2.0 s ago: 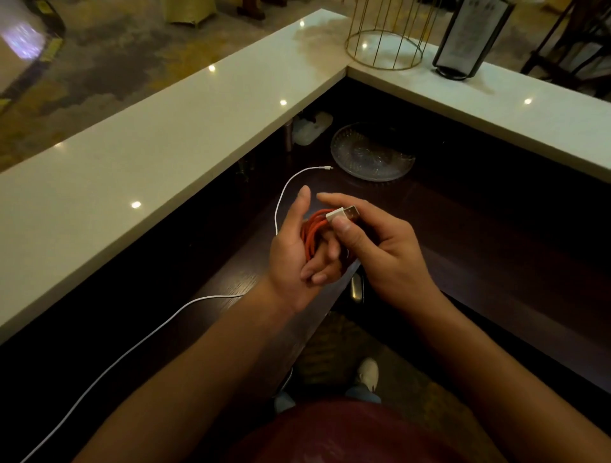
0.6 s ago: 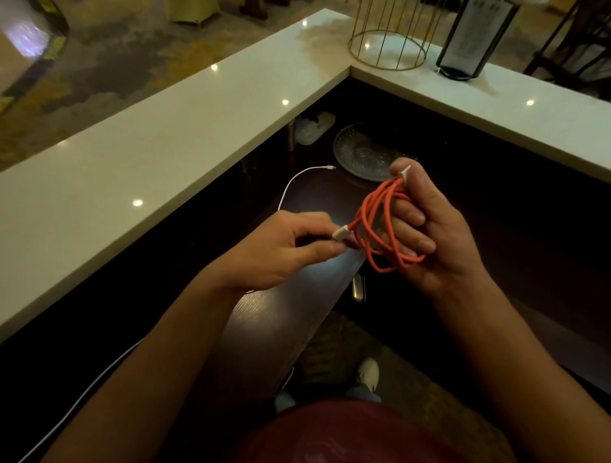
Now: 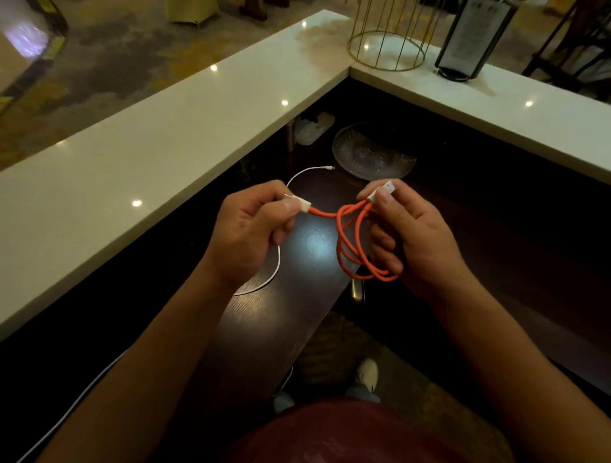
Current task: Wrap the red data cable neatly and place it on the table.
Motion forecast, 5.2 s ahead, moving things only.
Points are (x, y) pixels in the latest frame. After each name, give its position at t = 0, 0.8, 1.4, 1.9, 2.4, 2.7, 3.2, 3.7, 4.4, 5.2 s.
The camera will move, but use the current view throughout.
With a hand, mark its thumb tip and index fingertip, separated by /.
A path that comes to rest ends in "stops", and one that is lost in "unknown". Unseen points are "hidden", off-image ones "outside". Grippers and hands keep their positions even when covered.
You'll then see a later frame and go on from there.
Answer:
red data cable: (357, 239) (348, 234) (335, 230) (328, 235) (334, 251) (346, 245) (355, 234) (346, 238) (312, 261) (311, 247)
left hand: (296, 201)/(298, 221) (326, 240)/(342, 260) (345, 237)/(346, 227) (335, 235)/(331, 232) (338, 251)/(325, 266) (331, 243)/(320, 256) (315, 239)/(293, 264) (304, 241)/(308, 253) (311, 238)/(324, 230) (306, 225)/(313, 211)
right hand: (378, 189)/(358, 199) (369, 193)/(363, 202) (359, 196)/(349, 205) (343, 207)/(347, 203) (342, 224)/(343, 221) (358, 208)/(352, 209) (366, 196)/(364, 203) (354, 199)/(355, 204) (337, 221)/(339, 226) (321, 234)/(310, 244)

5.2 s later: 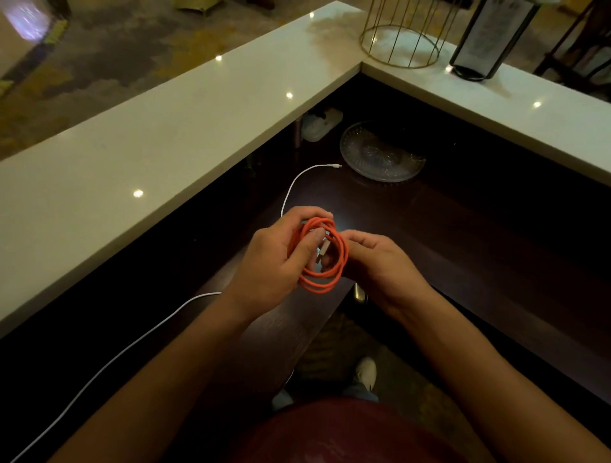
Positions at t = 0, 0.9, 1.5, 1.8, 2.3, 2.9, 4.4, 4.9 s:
red data cable: (323, 254) (314, 264) (317, 260) (314, 257) (315, 253) (317, 260) (179, 420) outside
left hand: (318, 231)/(327, 216) (322, 244)/(325, 233) (303, 219)/(307, 245) (296, 220)/(305, 211) (313, 248)/(310, 220) (300, 238)/(312, 228) (145, 458)/(144, 435) outside
right hand: (333, 240)/(321, 250) (326, 255)/(324, 257) (316, 255)/(316, 251) (327, 251)/(326, 255) (330, 244)/(326, 229) (336, 236)/(317, 239) (202, 390)/(179, 389) outside

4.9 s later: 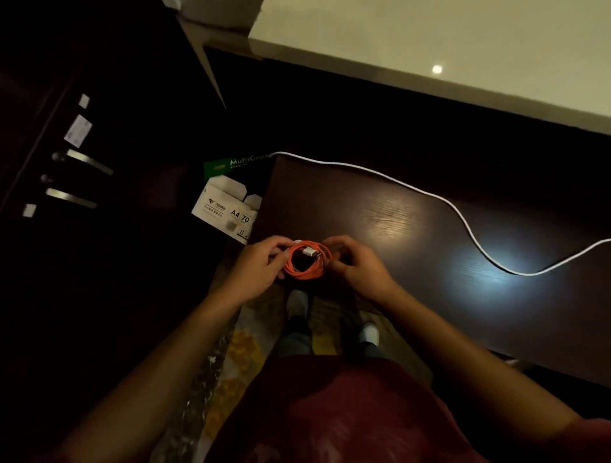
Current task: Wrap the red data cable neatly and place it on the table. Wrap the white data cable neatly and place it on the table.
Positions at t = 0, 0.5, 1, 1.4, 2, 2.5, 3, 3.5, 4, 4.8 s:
white data cable: (449, 202) (449, 202) (449, 202) (449, 202) (405, 196) (500, 182) outside outside outside outside
left hand: (288, 253)/(294, 244) (290, 250)/(293, 242) (289, 250)/(292, 242) (282, 221)/(286, 216) (303, 167)/(300, 158) (496, 141)/(478, 141) outside outside unknown
right hand: (323, 263)/(322, 245) (316, 258)/(319, 245) (315, 254)/(318, 242) (325, 249)/(327, 235) (414, 208)/(424, 195) (491, 204)/(517, 176) outside unknown

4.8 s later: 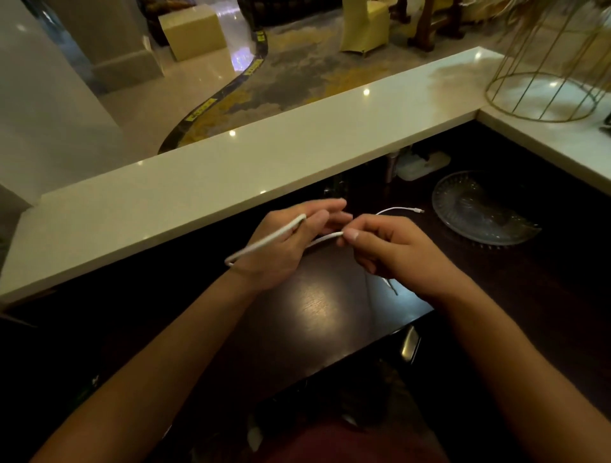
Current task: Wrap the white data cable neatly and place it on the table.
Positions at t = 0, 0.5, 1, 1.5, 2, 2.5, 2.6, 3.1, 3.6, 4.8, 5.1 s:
white data cable: (291, 229) (286, 214) (311, 241) (305, 228) (239, 204) (279, 242) (274, 246) (314, 259) (324, 268) (328, 256) (325, 265)
left hand: (320, 214)/(335, 201) (327, 232)/(319, 249) (333, 261)/(328, 282) (343, 246)/(374, 234) (269, 192)/(285, 176) (321, 260)/(315, 262) (314, 268)/(300, 271) (342, 277)/(316, 304) (348, 283)/(348, 304) (344, 268)/(361, 287) (332, 289)/(355, 291)
right hand: (350, 231)/(342, 245) (328, 245)/(341, 255) (346, 225)/(333, 227) (331, 235)/(334, 251) (314, 280)/(326, 299) (334, 250)/(339, 257) (330, 280)/(340, 290) (369, 191)/(355, 206) (378, 172)/(356, 176) (354, 204)/(334, 204) (363, 203)/(342, 203)

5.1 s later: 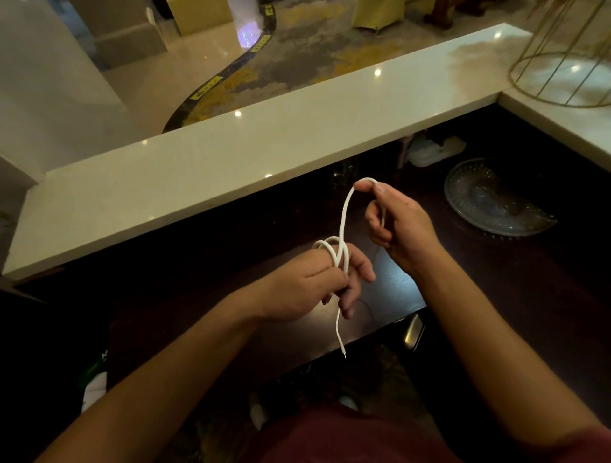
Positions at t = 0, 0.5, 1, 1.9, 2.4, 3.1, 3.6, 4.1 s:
white data cable: (337, 252) (322, 218) (294, 224) (312, 263) (326, 263) (326, 263) (283, 223) (271, 219)
left hand: (346, 277)/(368, 280) (357, 227)/(386, 213) (322, 237)/(341, 230) (350, 283)/(325, 296) (370, 281)/(348, 312) (357, 284)/(386, 263) (309, 232)/(322, 196) (296, 220)/(301, 193)
right hand: (379, 189)/(356, 188) (325, 257)/(330, 272) (321, 262)/(326, 276) (332, 278)/(329, 284) (343, 204)/(344, 217) (322, 237)/(326, 260) (314, 270)/(331, 299) (314, 301)/(340, 322)

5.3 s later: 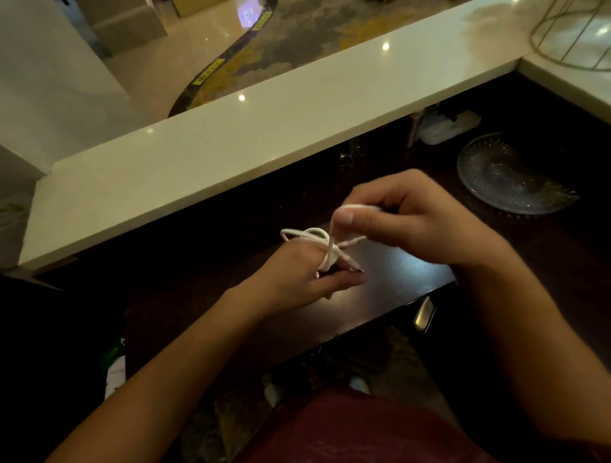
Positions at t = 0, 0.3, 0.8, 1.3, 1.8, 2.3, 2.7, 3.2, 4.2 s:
white data cable: (323, 245) (342, 260) (297, 213) (293, 234) (328, 239) (295, 230) (287, 232) (317, 254) (307, 226)
left hand: (361, 275)/(354, 276) (384, 288)/(362, 313) (333, 231)/(347, 198) (331, 263)/(334, 236) (366, 254)/(366, 288) (310, 198)/(335, 245) (304, 199)/(327, 244) (333, 252)/(350, 296) (314, 225)/(305, 246)
right hand: (340, 216)/(339, 233) (331, 209)/(345, 221) (319, 242)/(336, 275) (334, 259)/(333, 268) (345, 206)/(343, 214) (333, 224)/(313, 251) (315, 250)/(286, 286) (341, 196)/(330, 201) (345, 197)/(324, 187)

